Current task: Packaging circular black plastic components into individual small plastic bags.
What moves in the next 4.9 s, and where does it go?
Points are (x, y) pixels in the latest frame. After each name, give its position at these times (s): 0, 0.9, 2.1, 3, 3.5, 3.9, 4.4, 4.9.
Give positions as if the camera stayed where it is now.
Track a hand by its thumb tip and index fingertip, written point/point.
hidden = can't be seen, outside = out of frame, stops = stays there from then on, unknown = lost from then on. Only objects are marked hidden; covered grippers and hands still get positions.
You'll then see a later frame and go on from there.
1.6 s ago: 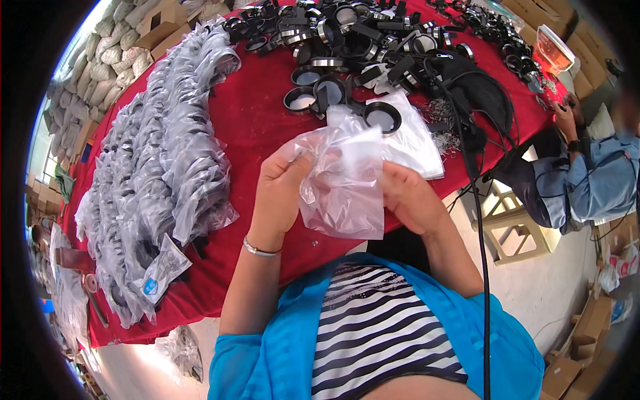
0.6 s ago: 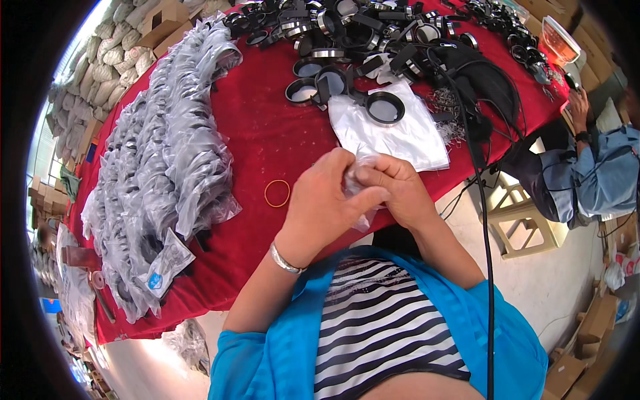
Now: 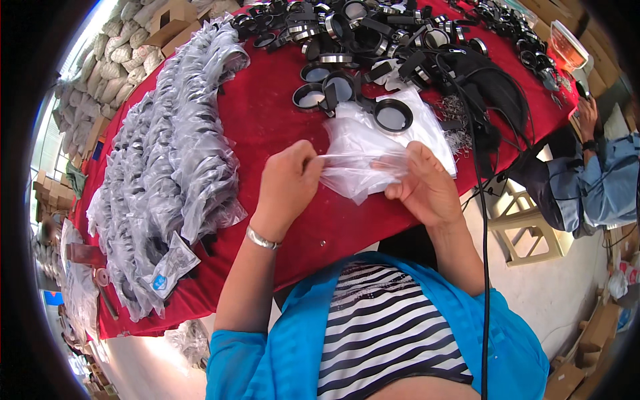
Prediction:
clear plastic bag: (360, 172) (358, 154) (345, 171) (361, 165) (360, 144) (252, 58) (230, 60) (231, 64)
round black component with handle: (308, 96) (292, 127) (354, 155) (386, 155) (364, 146) (252, 57) (232, 64) (234, 64)
left hand: (318, 161)/(310, 164) (266, 161)/(255, 130) (331, 171)/(332, 150) (276, 169)/(270, 148) (337, 155)/(338, 132) (234, 65)/(228, 67) (224, 71)/(220, 70) (332, 108)/(326, 102)
right hand: (412, 146)/(407, 156) (409, 155)/(410, 153) (345, 224)/(343, 221) (406, 154)/(407, 147) (381, 167)/(389, 145) (408, 152)/(406, 148) (423, 156)/(422, 143) (396, 168)/(397, 160)

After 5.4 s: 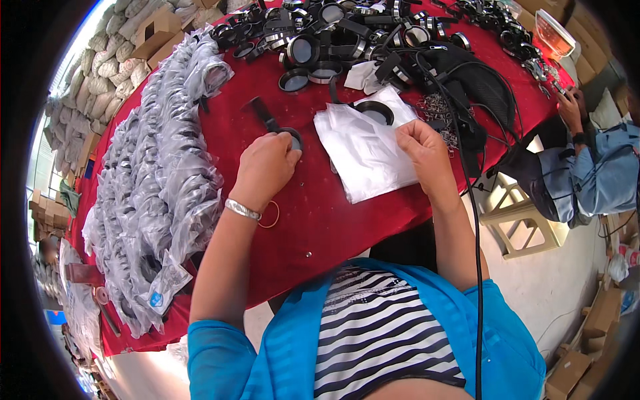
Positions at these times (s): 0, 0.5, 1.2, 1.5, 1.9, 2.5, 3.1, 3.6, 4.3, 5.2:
clear plastic bag: (362, 145) (329, 162) (354, 214) (363, 180) (347, 157) (368, 182) (373, 183) (366, 180) (350, 183) (311, 174)
round black component with handle: (287, 141) (276, 148) (276, 148) (276, 148) (276, 148) (287, 145) (298, 152) (289, 149) (270, 158) (319, 153)
clear plastic bag: (366, 150) (337, 172) (356, 224) (367, 204) (396, 205) (385, 223) (386, 220) (380, 216) (366, 218) (372, 243)
left hand: (296, 151)/(286, 148) (304, 159)/(316, 145) (361, 194)/(349, 189) (321, 163)/(319, 173) (297, 156)/(298, 167) (295, 164)/(287, 150) (296, 171)/(297, 155) (259, 150)/(267, 135) (267, 204)/(275, 179) (309, 184)/(307, 165)
right hand: (394, 135)/(396, 138) (393, 166)/(390, 147) (351, 172)/(352, 180) (391, 152)/(393, 150) (421, 146)/(419, 132) (403, 161)/(403, 167) (404, 165)/(404, 172) (393, 159)/(393, 167) (376, 164)/(380, 168) (370, 192)/(367, 178)

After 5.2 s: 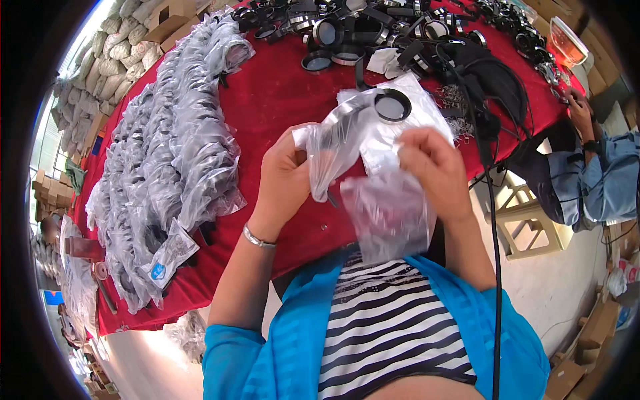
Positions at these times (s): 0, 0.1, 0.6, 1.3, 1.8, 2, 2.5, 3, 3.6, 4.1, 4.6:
clear plastic bag: (332, 145) (358, 167) (375, 157) (252, 54) (238, 58) (233, 58) stops
round black component with handle: (345, 120) (382, 139) (379, 154) (253, 50) (240, 56) stops
clear plastic bag: (390, 215) (392, 214) (374, 211) (415, 213) (425, 199) (392, 169) (381, 149) (375, 152) (367, 157) (372, 158) (364, 166)
left hand: (330, 154)/(329, 136) (350, 173)/(353, 148) (355, 168)/(348, 146) (238, 55)/(238, 56) (232, 59)/(229, 62) (279, 28)/(266, 26) (384, 131)/(382, 122) (357, 142)/(362, 129) (337, 134)/(336, 117) (387, 166)/(367, 143) (354, 146)/(346, 148)
right hand: (391, 163)/(388, 151) (389, 148)/(389, 134) (384, 152)/(390, 141) (427, 134)/(425, 142) (441, 127)/(437, 129) (426, 134)/(424, 118) (423, 141)/(419, 101) (409, 146)/(404, 121) (392, 140)/(385, 138) (381, 142)/(384, 163) (380, 144)/(389, 150)

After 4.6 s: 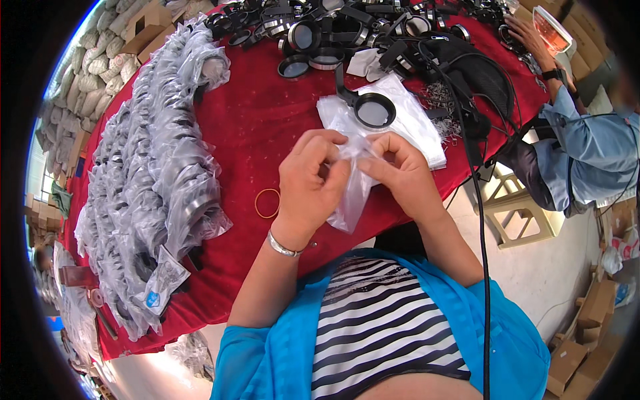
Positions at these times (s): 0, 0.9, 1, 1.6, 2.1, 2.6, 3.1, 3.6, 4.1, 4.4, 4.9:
clear plastic bag: (352, 180) (384, 138) (388, 136) (379, 158) (369, 126) (341, 151) (326, 164) (360, 164) (323, 124) (224, 65) (208, 73)
round black component with handle: (294, 67) (292, 72) (295, 77) (307, 144) (286, 161) (336, 156) (338, 144) (376, 155) (327, 116) (229, 63) (213, 75)
left hand: (340, 160)/(332, 163) (301, 91)/(296, 92) (304, 93)/(299, 96) (297, 157)/(293, 130) (270, 178)/(269, 159) (311, 171)/(307, 150) (311, 163)/(312, 154) (250, 162)/(254, 148) (312, 146)/(304, 141) (216, 76)/(211, 83) (201, 86)/(196, 89)
right hand: (367, 156)/(377, 161) (427, 138)/(426, 126) (430, 136)/(429, 125) (419, 150)/(417, 147) (409, 128)/(392, 138) (376, 164)/(373, 159) (365, 191)/(358, 182) (386, 150)/(385, 144) (374, 158)/(379, 133) (405, 147)/(403, 144) (430, 136)/(423, 130)

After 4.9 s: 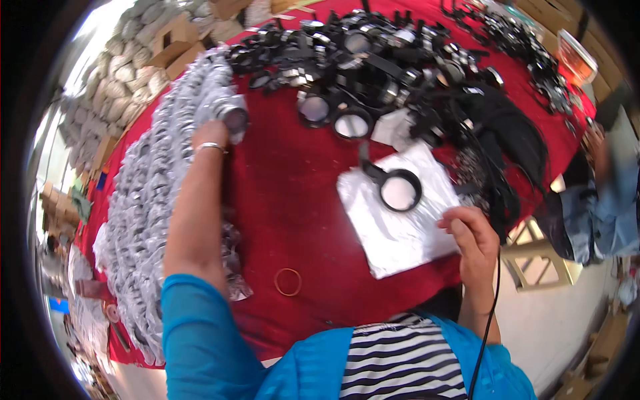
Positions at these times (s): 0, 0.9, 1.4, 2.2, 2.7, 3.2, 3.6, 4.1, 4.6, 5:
clear plastic bag: hidden (410, 225) (410, 225) (394, 213) (394, 223) (355, 246) (342, 232) (368, 263) (388, 274) (411, 265)
left hand: (220, 130)/(216, 130) (336, 213)/(346, 208) (342, 217)/(352, 216) (335, 213)/(346, 213) (340, 214)/(353, 215) (338, 238)/(352, 217) (327, 226)/(336, 206) (338, 246)/(347, 229) (381, 266)/(363, 266) (323, 157)/(317, 162)
right hand: (455, 224)/(448, 215) outside (392, 221)/(398, 206) (395, 216)/(395, 213) (413, 206)/(419, 214) (446, 220)/(433, 205) (426, 230)/(408, 232) (409, 244)/(400, 246) (412, 237)/(406, 250) (458, 236)/(454, 236)

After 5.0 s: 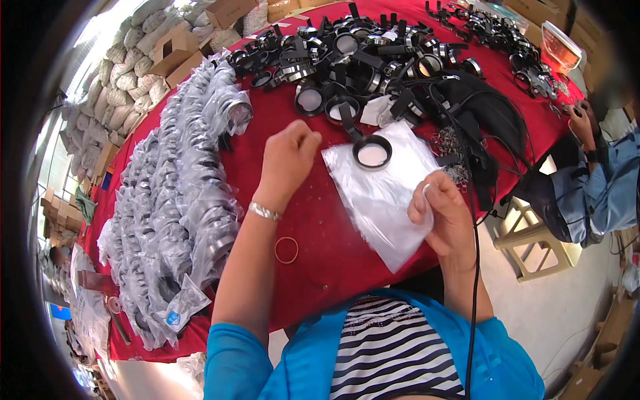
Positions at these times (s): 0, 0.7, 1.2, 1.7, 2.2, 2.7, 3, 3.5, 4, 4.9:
clear plastic bag: (395, 220) (382, 201) (376, 209) (351, 234) (350, 220) (368, 212) (355, 215) (340, 215) (335, 209) (352, 235)
round black component with handle: (309, 100) (290, 185) (287, 189) (284, 187) (292, 198) (290, 231) (290, 242) (365, 276) (331, 234) (373, 220)
round black component with handle: (342, 110) (303, 115) (329, 129) stops
left hand: (314, 138)/(309, 143) (287, 185)/(275, 194) (352, 212)/(344, 208) (294, 205)/(289, 201) (281, 201)/(291, 168) (274, 237)/(275, 205) (273, 239)/(275, 222) (348, 278)/(344, 258) (320, 236)/(310, 216) (291, 234)/(295, 230)
right hand: (436, 191)/(433, 192) (418, 198)/(415, 189) (412, 195)/(406, 186) (406, 223)/(406, 216) (401, 218)/(398, 211) (410, 201)/(402, 209) (399, 205)/(391, 215) (374, 219)/(358, 224) (363, 237)/(362, 234) (382, 209)/(386, 208)

